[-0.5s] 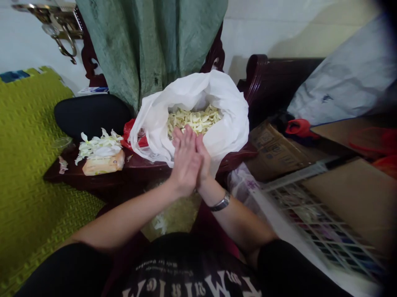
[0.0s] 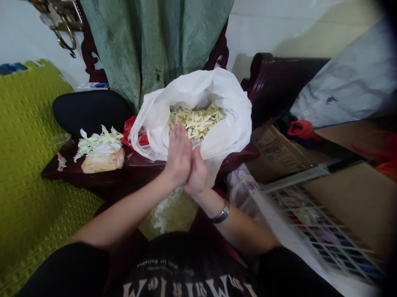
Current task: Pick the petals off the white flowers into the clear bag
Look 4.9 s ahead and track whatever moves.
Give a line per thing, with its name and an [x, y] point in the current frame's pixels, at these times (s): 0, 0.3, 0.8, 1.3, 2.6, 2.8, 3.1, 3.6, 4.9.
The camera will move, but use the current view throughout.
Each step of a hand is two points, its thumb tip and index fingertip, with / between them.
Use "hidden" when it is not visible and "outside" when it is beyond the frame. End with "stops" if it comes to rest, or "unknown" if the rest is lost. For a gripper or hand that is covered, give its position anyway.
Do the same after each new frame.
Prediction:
white flower: hidden hidden [175, 153] [190, 156] [189, 161] [183, 165] [176, 168] [171, 170] [169, 170]
left hand: [191, 146]/[190, 123] [184, 129]/[182, 114] [163, 130]/[175, 135] [139, 136]/[140, 131] [170, 160]/[170, 155] [180, 159]/[180, 154] [178, 162]/[175, 161] [176, 164]/[175, 166] [177, 166]/[171, 170]
right hand: [199, 141]/[181, 130] [195, 143]/[176, 133] [181, 149]/[182, 139] [193, 150]/[196, 135] [194, 160]/[200, 137] [188, 166]/[196, 137] [179, 165]/[179, 157] [172, 172]/[170, 167] [176, 169]/[176, 169]

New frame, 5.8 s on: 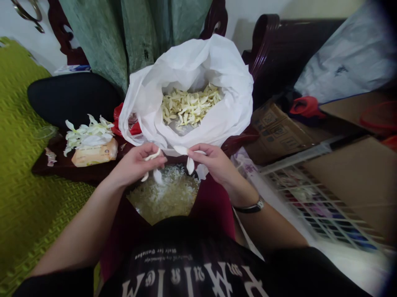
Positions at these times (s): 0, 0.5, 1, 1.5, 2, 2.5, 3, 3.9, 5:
white flower: [153, 163] [165, 162] [165, 162] [148, 162] [163, 157] [165, 158] [166, 160] [160, 164] [151, 167]
left hand: [169, 161]/[161, 162] [175, 155]/[169, 158] [176, 165]/[168, 165] [162, 157]/[157, 159] [168, 149]/[169, 147] [168, 156]/[167, 151] [167, 157]/[167, 158] [169, 162]/[161, 166] [168, 159]/[165, 159]
right hand: [188, 152]/[188, 156] [173, 160]/[171, 160] [177, 159]/[179, 162] [185, 158]/[185, 155] [166, 164]/[164, 151] [171, 160]/[175, 159] [169, 161]/[172, 151] [174, 161]/[177, 162] [178, 159]/[182, 162]

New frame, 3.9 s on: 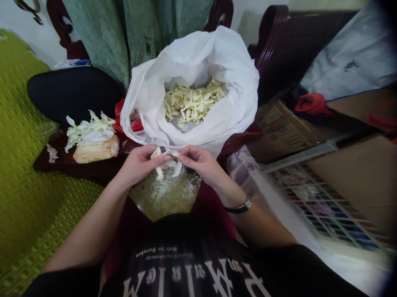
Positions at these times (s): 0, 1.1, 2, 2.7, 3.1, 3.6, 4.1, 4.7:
white flower: [163, 161] [153, 164] [172, 163] [161, 161] [162, 161] [168, 162] stops
left hand: [171, 159]/[163, 163] [171, 156]/[167, 156] [183, 156]/[177, 159] [170, 151]/[170, 142] [166, 148]/[166, 140] [171, 156]/[163, 161] [173, 154]/[170, 159] [171, 156]/[169, 161]
right hand: [177, 157]/[180, 159] [181, 155]/[184, 159] [179, 162]/[182, 165] [170, 166]/[169, 151] [168, 162]/[172, 161] [170, 159]/[170, 157] [168, 159]/[171, 160] [167, 158]/[169, 161]

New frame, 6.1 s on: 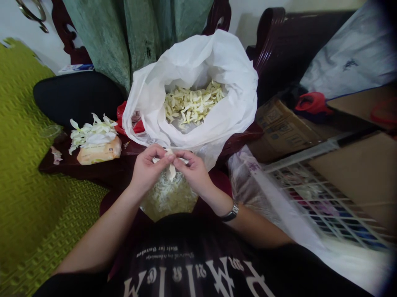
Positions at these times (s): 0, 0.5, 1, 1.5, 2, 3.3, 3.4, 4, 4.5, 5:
white flower: [171, 163] [166, 159] [174, 164] [172, 164] [160, 162] [161, 168] [161, 168] [161, 172] [172, 165] [172, 164]
left hand: [175, 158]/[167, 160] [166, 152]/[158, 154] [180, 157]/[177, 156] [178, 160]/[165, 162] [166, 154]/[160, 155] [170, 156]/[167, 158] [171, 158]/[168, 159] [175, 152]/[175, 153] [177, 161]/[176, 158] [177, 160]/[169, 161]
right hand: [171, 159]/[171, 158] [185, 148]/[185, 151] [177, 157]/[177, 159] [178, 156]/[180, 158] [191, 153]/[193, 154] [189, 154]/[191, 161] [189, 157]/[191, 162] [180, 158]/[178, 151] [171, 166]/[173, 168] [172, 164]/[171, 164]

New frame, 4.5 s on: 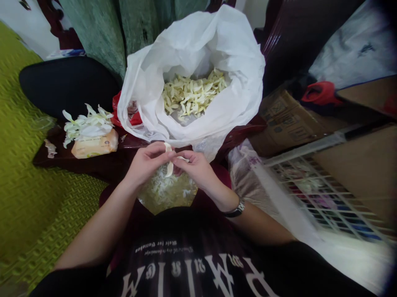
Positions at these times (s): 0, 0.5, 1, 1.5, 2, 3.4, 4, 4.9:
white flower: [171, 159] [170, 158] [168, 157] [167, 156] [154, 150] [161, 154] [176, 160] [171, 159]
left hand: [175, 154]/[175, 151] [175, 153]/[167, 155] [175, 154]/[162, 157] [176, 154]/[163, 155] [160, 145]/[149, 147] [167, 149]/[165, 148] [184, 158]/[178, 159] [177, 157]/[165, 160]
right hand: [169, 159]/[171, 162] [170, 158]/[169, 158] [169, 158]/[169, 158] [174, 154]/[176, 156] [200, 136]/[199, 140] [193, 138]/[192, 144] [182, 150]/[181, 156] [172, 159]/[172, 156]

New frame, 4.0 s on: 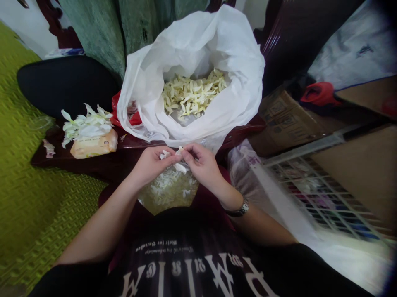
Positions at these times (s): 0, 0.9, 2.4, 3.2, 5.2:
left hand: [183, 159]/[177, 159] [177, 158]/[165, 160] [184, 116]/[181, 114] [181, 94]/[178, 97] [177, 121]/[172, 92]
right hand: [181, 151]/[181, 156] [172, 160]/[171, 157] [193, 167]/[188, 162] [211, 141]/[203, 136] [182, 116]/[170, 99]

